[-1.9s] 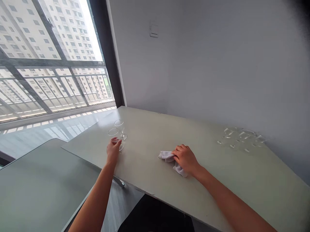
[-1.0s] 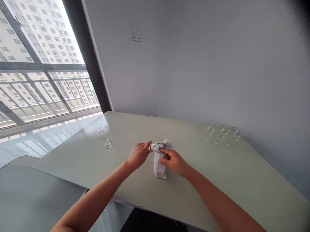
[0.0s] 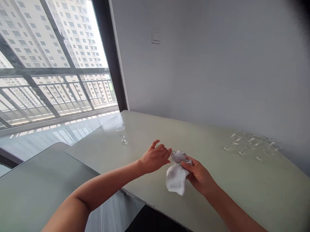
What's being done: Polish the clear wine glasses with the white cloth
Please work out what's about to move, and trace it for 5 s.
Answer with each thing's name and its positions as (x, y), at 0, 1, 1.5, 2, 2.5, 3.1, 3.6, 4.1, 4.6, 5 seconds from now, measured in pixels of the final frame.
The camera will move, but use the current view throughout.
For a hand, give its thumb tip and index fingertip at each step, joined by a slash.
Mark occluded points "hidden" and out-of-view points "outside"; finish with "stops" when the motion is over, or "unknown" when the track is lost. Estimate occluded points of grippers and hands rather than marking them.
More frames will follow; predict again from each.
white cloth: (177, 174) (179, 173) (182, 169) (184, 175) (187, 174) (205, 157) (179, 154) (186, 149) (186, 156) (181, 158)
clear wine glass: (176, 157) (187, 159) (189, 158) (188, 167) (186, 168) (182, 163) (175, 159) (185, 148) (191, 144) (180, 146)
left hand: (169, 161)/(171, 152) (171, 159)/(177, 154) (174, 159)/(178, 156) (176, 167)/(179, 165) (176, 169)/(175, 170) (175, 163)/(173, 173) (173, 168)/(172, 171) (178, 154)/(178, 144) (184, 148)/(185, 144) (183, 149)/(179, 142)
right hand: (180, 163)/(176, 160) (182, 168)/(179, 165) (187, 173)/(182, 169) (188, 183)/(182, 177) (190, 184)/(182, 178) (218, 169)/(200, 161) (182, 161)/(178, 165) (193, 149)/(191, 148) (190, 149)/(184, 151) (188, 149)/(184, 153)

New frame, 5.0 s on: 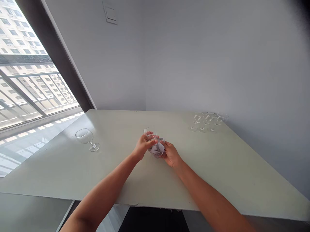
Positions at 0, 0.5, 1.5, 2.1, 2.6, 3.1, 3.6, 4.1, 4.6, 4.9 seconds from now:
white cloth: (157, 148) (154, 145) (154, 159) (159, 152) (155, 153) (156, 155) (162, 155) (155, 147) (151, 157) (158, 163)
clear wine glass: (153, 139) (147, 133) (147, 134) (186, 121) stops
clear wine glass: (87, 139) (87, 139) (87, 139) (87, 139) (87, 139) (102, 134) (114, 130) (151, 142) (155, 145) (156, 154)
left hand: (157, 140)/(153, 134) (150, 134)/(151, 137) (155, 139)/(145, 128) (158, 145)/(157, 141) (148, 138)/(148, 135) unknown
right hand: (162, 139)/(160, 143) (155, 151)/(151, 148) (154, 138)/(153, 139) (181, 126)/(181, 128) (167, 136)/(169, 143) (162, 147)/(163, 147) (169, 138)/(169, 139) (157, 147)/(154, 142) (155, 151)/(152, 150) (161, 161)/(158, 160)

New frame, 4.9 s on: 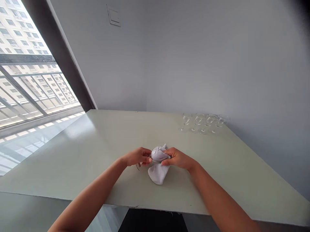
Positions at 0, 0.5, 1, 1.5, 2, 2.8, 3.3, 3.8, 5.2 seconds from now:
white cloth: (159, 164) (158, 160) (156, 158) (154, 160) (159, 151) (156, 145) (167, 136) (169, 142) (159, 149)
clear wine glass: (157, 155) (156, 151) (156, 149) (155, 148) (150, 155) (152, 148) (167, 134) (174, 130) (145, 130)
left hand: (153, 159)/(153, 160) (152, 151)/(149, 157) (150, 151)/(147, 154) (150, 149)/(146, 149) (148, 154)/(139, 161) (151, 154)/(148, 157) (161, 140)/(161, 132) (168, 143)/(169, 136) (152, 134)/(150, 133)
right hand: (162, 162)/(159, 161) (161, 159)/(157, 155) (160, 156)/(156, 154) (159, 155)/(154, 151) (162, 156)/(154, 157) (160, 152)/(154, 153) (172, 137)/(168, 135) (174, 136)/(169, 138) (162, 143)/(159, 141)

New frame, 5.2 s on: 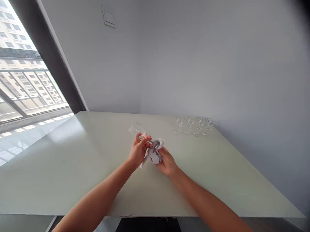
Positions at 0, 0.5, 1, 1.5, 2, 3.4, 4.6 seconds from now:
white cloth: (154, 153) (150, 154) (148, 170) (148, 170) (148, 170) (148, 160) (74, 137)
clear wine glass: (140, 134) (133, 134) (147, 138) (172, 128) (169, 126) stops
left hand: (148, 137)/(146, 136) (141, 134)/(134, 130) (157, 145)/(153, 140) (156, 148)/(153, 140) (153, 147)/(150, 141) (135, 152)/(142, 144) (84, 137)/(78, 132)
right hand: (158, 146)/(155, 145) (150, 155)/(146, 156) (153, 148)/(153, 148) (169, 135)/(170, 138) (167, 131)/(167, 131) (161, 182)/(155, 177) (175, 164)/(175, 163)

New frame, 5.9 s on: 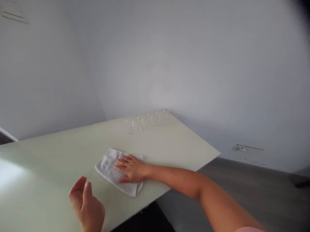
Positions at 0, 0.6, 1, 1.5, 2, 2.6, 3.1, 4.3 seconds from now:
white cloth: (120, 171) (186, 145) (134, 176) (133, 175) (133, 165) (144, 170) (131, 171) (131, 171)
clear wine glass: (130, 125) (130, 125) (130, 125) (130, 125) (130, 125) (130, 125) (129, 127) (28, 146)
left hand: (89, 182)/(82, 179) (104, 177)/(99, 172) (115, 171)/(111, 160) (110, 179)/(110, 171) (100, 161)/(96, 154) (119, 148)/(117, 147) (131, 130)/(131, 128) (56, 148)/(48, 146)
right hand: (118, 183)/(114, 167) (182, 146)/(183, 139) (132, 183)/(127, 167) (151, 189)/(155, 195) (162, 159)/(163, 162) (147, 164)/(143, 160) (126, 184)/(116, 175) (136, 129)/(134, 123)

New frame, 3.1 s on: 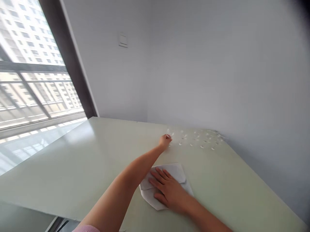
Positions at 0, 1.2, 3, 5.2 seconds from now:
clear wine glass: (170, 136) (105, 123) stops
clear wine glass: hidden hidden (207, 138) (193, 138)
left hand: (171, 139)/(170, 137) (116, 130)/(112, 127) unknown
right hand: (156, 196)/(149, 179) (181, 143)/(180, 135) (192, 144)/(195, 140) (185, 144)/(185, 141)

